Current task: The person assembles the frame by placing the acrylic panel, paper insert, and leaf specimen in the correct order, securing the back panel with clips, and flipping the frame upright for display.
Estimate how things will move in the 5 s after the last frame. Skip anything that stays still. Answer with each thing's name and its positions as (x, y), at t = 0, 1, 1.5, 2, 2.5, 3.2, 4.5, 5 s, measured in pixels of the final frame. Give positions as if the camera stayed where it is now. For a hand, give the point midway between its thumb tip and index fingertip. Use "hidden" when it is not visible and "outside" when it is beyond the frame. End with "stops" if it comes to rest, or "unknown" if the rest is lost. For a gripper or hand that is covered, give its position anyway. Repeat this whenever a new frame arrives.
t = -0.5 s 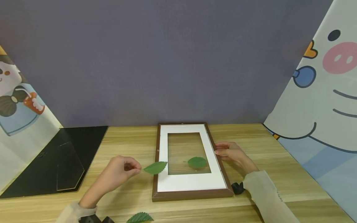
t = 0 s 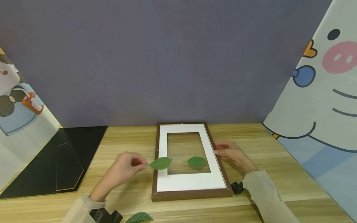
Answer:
green leaf: (161, 164) (172, 155) (177, 152) (180, 153) (181, 150) (184, 152) stops
left hand: (147, 168) (159, 158) (166, 156) (169, 156) (170, 154) (175, 154) stops

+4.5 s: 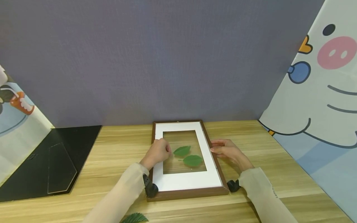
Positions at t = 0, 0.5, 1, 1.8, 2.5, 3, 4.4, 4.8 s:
left hand: (170, 155) (170, 156) (164, 158) (150, 167) (134, 181) (126, 192) outside outside

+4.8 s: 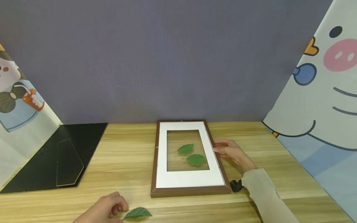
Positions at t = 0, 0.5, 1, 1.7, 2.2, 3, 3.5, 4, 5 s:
serrated green leaf: (138, 212) (138, 214) (136, 205) (138, 188) (141, 183) (151, 169) (155, 161) (160, 155) (168, 149)
left hand: (125, 220) (124, 219) (121, 212) (123, 198) (128, 193) (137, 176) (142, 168) (147, 162) (155, 155)

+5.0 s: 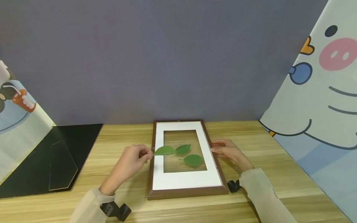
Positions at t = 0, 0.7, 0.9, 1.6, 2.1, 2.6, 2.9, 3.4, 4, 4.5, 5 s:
serrated green leaf: (165, 151) (166, 142) (168, 140) (171, 137) (174, 136) (177, 135) (178, 134) (180, 135) (182, 137) stops
left hand: (152, 157) (154, 148) (156, 146) (160, 141) (164, 139) (168, 137) (169, 136) (170, 137) (173, 138) stops

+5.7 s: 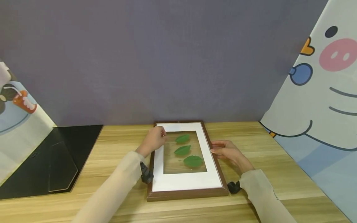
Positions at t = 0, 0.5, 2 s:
left hand: (166, 138) (155, 139) (101, 155)

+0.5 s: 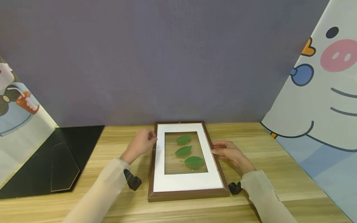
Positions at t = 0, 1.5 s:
left hand: (156, 140) (103, 155)

